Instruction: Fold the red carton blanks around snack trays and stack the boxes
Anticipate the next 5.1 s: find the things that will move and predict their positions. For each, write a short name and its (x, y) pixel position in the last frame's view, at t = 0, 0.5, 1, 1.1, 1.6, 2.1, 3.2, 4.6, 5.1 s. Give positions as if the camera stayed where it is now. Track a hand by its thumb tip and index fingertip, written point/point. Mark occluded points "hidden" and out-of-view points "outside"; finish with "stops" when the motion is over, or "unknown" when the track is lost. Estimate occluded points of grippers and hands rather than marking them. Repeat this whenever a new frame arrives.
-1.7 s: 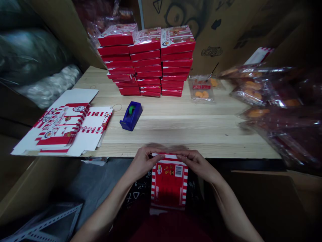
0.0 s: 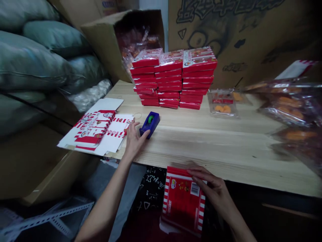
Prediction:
red and white striped carton: (183, 200) (185, 200) (187, 179) (199, 155) (189, 149) (193, 155) hidden (167, 143) (175, 145)
clear wrapped snack tray: (299, 140) (299, 140) (299, 140) (299, 140) (299, 140) (299, 140) (299, 140) (189, 146) (120, 162)
left hand: (149, 132)/(142, 125) (146, 125)/(145, 129) (140, 136)/(140, 139) (140, 135)/(143, 135) (188, 145)/(167, 123) (187, 143)/(180, 127) unknown
right hand: (194, 178)/(189, 172) (198, 179)/(191, 173) (219, 163)/(216, 154) (227, 158)/(229, 148) (203, 160)/(201, 151) (220, 154)/(210, 140) (251, 144)/(255, 138) (200, 183)/(200, 174) (181, 161)/(166, 133)

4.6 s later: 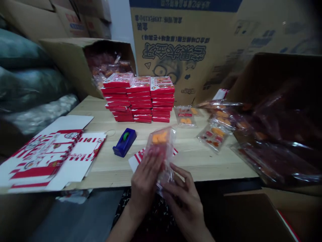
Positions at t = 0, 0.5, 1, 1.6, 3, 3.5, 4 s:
red and white striped carton: (141, 159) (151, 159) (156, 167) (158, 167) (157, 173) stops
clear wrapped snack tray: (160, 158) (89, 192) (103, 195) (112, 184) (114, 181) (116, 181) (105, 185)
left hand: (157, 172)/(162, 157) (81, 198)/(76, 191) (94, 200)/(91, 192) (102, 187)/(105, 179) (106, 177)/(108, 171) (107, 177)/(109, 170) (96, 183)/(95, 176)
right hand: (171, 191)/(168, 182) (158, 174)/(142, 148) (157, 183)/(144, 152) (157, 184)/(145, 153) (160, 190)/(144, 160) stops

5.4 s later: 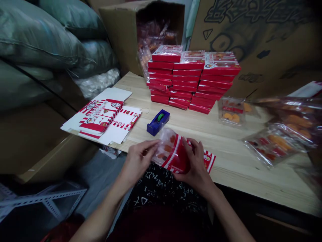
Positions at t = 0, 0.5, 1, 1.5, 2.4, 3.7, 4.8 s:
red and white striped carton: (185, 157) (191, 152) (181, 192) (177, 196) (176, 200) (177, 196) (176, 194)
clear wrapped snack tray: (166, 148) (190, 143) (182, 179) (179, 182) (178, 182) hidden hidden
left hand: (157, 147)/(161, 142) (183, 160)/(174, 137) (171, 172)/(175, 169) (168, 173)/(173, 169) (165, 179)/(173, 176) (171, 173)/(179, 171) (173, 172)/(178, 171)
right hand: (174, 168)/(183, 139) (177, 167)/(234, 147) (199, 181)/(192, 170) (191, 178)/(188, 173) (192, 187)/(190, 180) (190, 177)/(184, 171) (187, 176)/(181, 170)

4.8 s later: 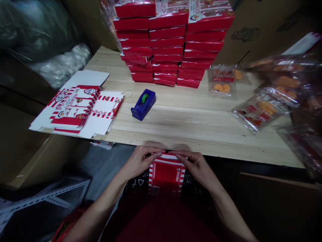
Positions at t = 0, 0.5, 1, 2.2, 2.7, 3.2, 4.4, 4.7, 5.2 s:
red and white striped carton: (167, 175) (166, 178) (167, 175) (167, 180) (187, 157) (189, 133) outside outside outside
red and white striped carton: (76, 108) (76, 108) (76, 108) (76, 108) (76, 108) (76, 108) (76, 108) (71, 112) (66, 108)
left hand: (162, 154)/(168, 152) (157, 170)/(166, 155) (161, 159)/(168, 148) (134, 117)/(133, 120) (168, 168)/(168, 149) (190, 134)/(170, 111) (93, 114)/(77, 106) (85, 118)/(76, 112) (73, 118)/(75, 115)
right hand: (176, 156)/(170, 151) (177, 174)/(172, 156) (177, 162)/(173, 159) (175, 162)/(171, 161) (204, 165)/(205, 162) (200, 143)/(203, 126) unknown

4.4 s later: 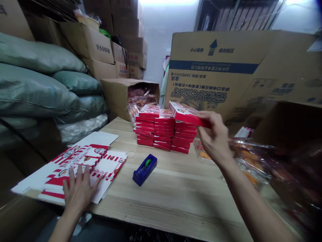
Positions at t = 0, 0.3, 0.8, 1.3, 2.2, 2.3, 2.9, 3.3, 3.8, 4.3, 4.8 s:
red and white striped carton: (188, 115) (169, 111) (170, 114) stops
red and white striped carton: (75, 169) (76, 170) (76, 166) (168, 206) (187, 238) (180, 241) outside outside outside outside outside
left hand: (99, 175)/(87, 166) (88, 178)/(81, 171) (80, 178)/(81, 175) (144, 226)/(144, 212) (163, 241)/(159, 212) outside/(165, 219) outside (159, 228)/(157, 211) (155, 222)/(157, 221) (162, 222)/(163, 231) (168, 218)/(171, 209)
right hand: (201, 126)/(195, 118) (174, 117)/(169, 116) (175, 134)/(174, 123) (179, 209)/(172, 195) outside/(188, 231) outside/(179, 240) outside/(182, 239) outside/(178, 237) outside/(185, 225) (192, 228)/(194, 237) (191, 225)/(186, 212)

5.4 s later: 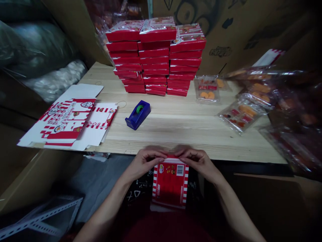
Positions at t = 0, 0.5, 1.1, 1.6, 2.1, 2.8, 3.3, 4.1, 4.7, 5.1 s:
red and white striped carton: (170, 184) (169, 179) (170, 185) (169, 185) (170, 187) (173, 176) (162, 168) (162, 159) (165, 130) (168, 129)
left hand: (163, 160)/(168, 157) (164, 152)/(170, 150) (160, 169)/(170, 156) (158, 165)/(167, 159) (135, 116)/(132, 120) (128, 126)/(127, 130) (164, 163)/(134, 134) (153, 148)/(156, 149) (164, 137)/(166, 127) (164, 135)/(165, 124)
right hand: (182, 160)/(180, 160) (176, 154)/(172, 151) (181, 164)/(172, 159) (174, 165)/(169, 161) (178, 168)/(173, 164) (192, 156)/(188, 150) (178, 174)/(172, 169) (187, 145)/(184, 139) (212, 122)/(217, 115) (241, 118)/(259, 117)

